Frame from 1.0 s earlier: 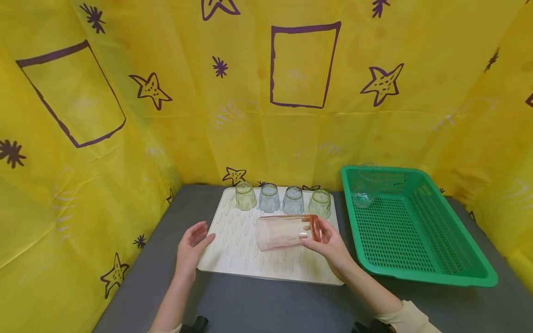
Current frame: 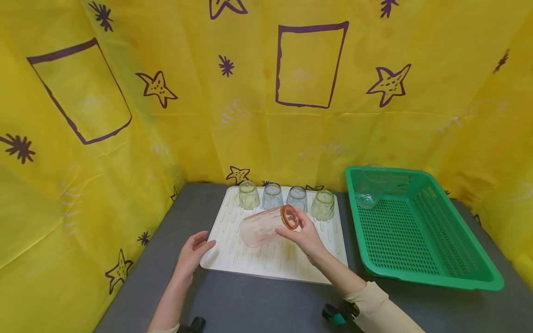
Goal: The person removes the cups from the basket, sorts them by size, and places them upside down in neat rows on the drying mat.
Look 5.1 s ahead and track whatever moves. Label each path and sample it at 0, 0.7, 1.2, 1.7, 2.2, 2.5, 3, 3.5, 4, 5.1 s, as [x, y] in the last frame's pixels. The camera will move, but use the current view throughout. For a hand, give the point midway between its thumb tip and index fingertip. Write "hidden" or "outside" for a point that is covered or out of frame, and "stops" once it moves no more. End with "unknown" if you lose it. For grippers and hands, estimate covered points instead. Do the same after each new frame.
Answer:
tall pink glass: [268, 226] [257, 225] [250, 224] [245, 224] [241, 225] stops
right hand: [278, 219] [261, 216] [251, 215] [241, 216] [233, 215] [231, 216] [229, 217] [239, 217] [261, 213] [308, 200]

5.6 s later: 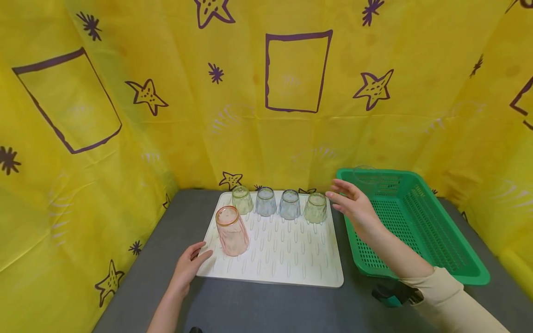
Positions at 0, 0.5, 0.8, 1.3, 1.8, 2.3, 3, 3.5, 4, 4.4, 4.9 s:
tall clear glass: [361, 188] [361, 188] [361, 188] [361, 188] [361, 188] [361, 188] [362, 187] [362, 188] [367, 189] [372, 187] [376, 187]
right hand: [330, 187] [358, 174] [369, 170] [378, 172] [374, 174] [373, 175] [370, 176] [371, 177] [376, 175] [382, 174] [388, 172]

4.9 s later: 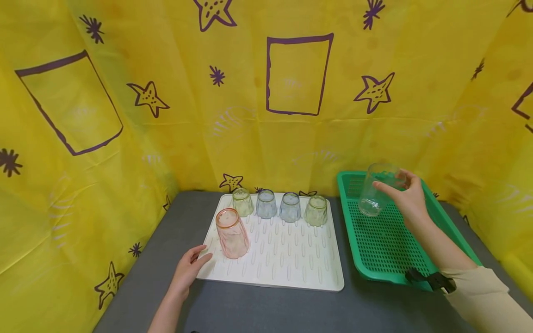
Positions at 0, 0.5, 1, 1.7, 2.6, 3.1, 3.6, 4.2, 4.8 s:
tall clear glass: [377, 190] [380, 189] [363, 197] [340, 211] [325, 223] [317, 228] [308, 238] [301, 247] [299, 254]
right hand: [389, 175] [391, 175] [372, 183] [345, 196] [329, 212] [319, 220] [310, 228] [301, 238] [297, 243]

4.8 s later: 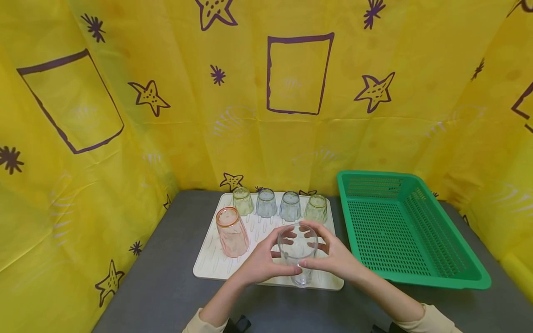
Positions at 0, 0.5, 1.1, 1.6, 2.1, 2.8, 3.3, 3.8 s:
left hand: [295, 249] [295, 251] [287, 245] [279, 239] [279, 238] [280, 239] [272, 237] [276, 246]
right hand: [297, 242] [298, 243] [302, 245] [304, 249] [302, 250] [304, 252] [306, 255] [307, 261]

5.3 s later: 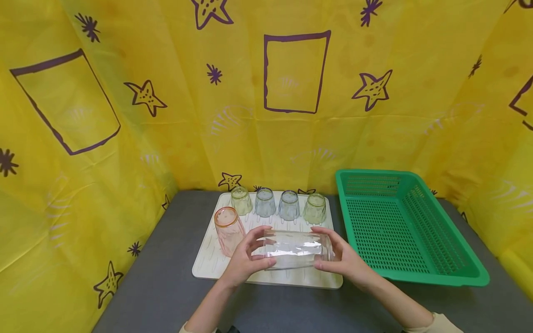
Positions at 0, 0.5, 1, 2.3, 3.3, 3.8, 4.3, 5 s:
tall clear glass: [297, 251] [294, 248] [293, 249] [294, 241] [287, 237] [285, 236] [284, 236] [278, 233]
left hand: [270, 245] [268, 244] [267, 244] [236, 242] [198, 240] [194, 245] [197, 249] [199, 250]
right hand: [311, 248] [310, 248] [310, 250] [311, 239] [301, 231] [294, 230] [292, 228] [280, 223]

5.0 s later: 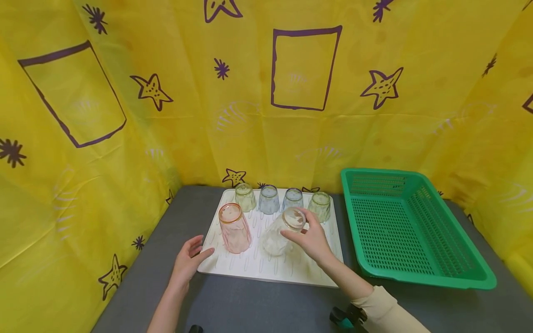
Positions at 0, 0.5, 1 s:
right hand: [285, 221] [276, 220] [269, 220]

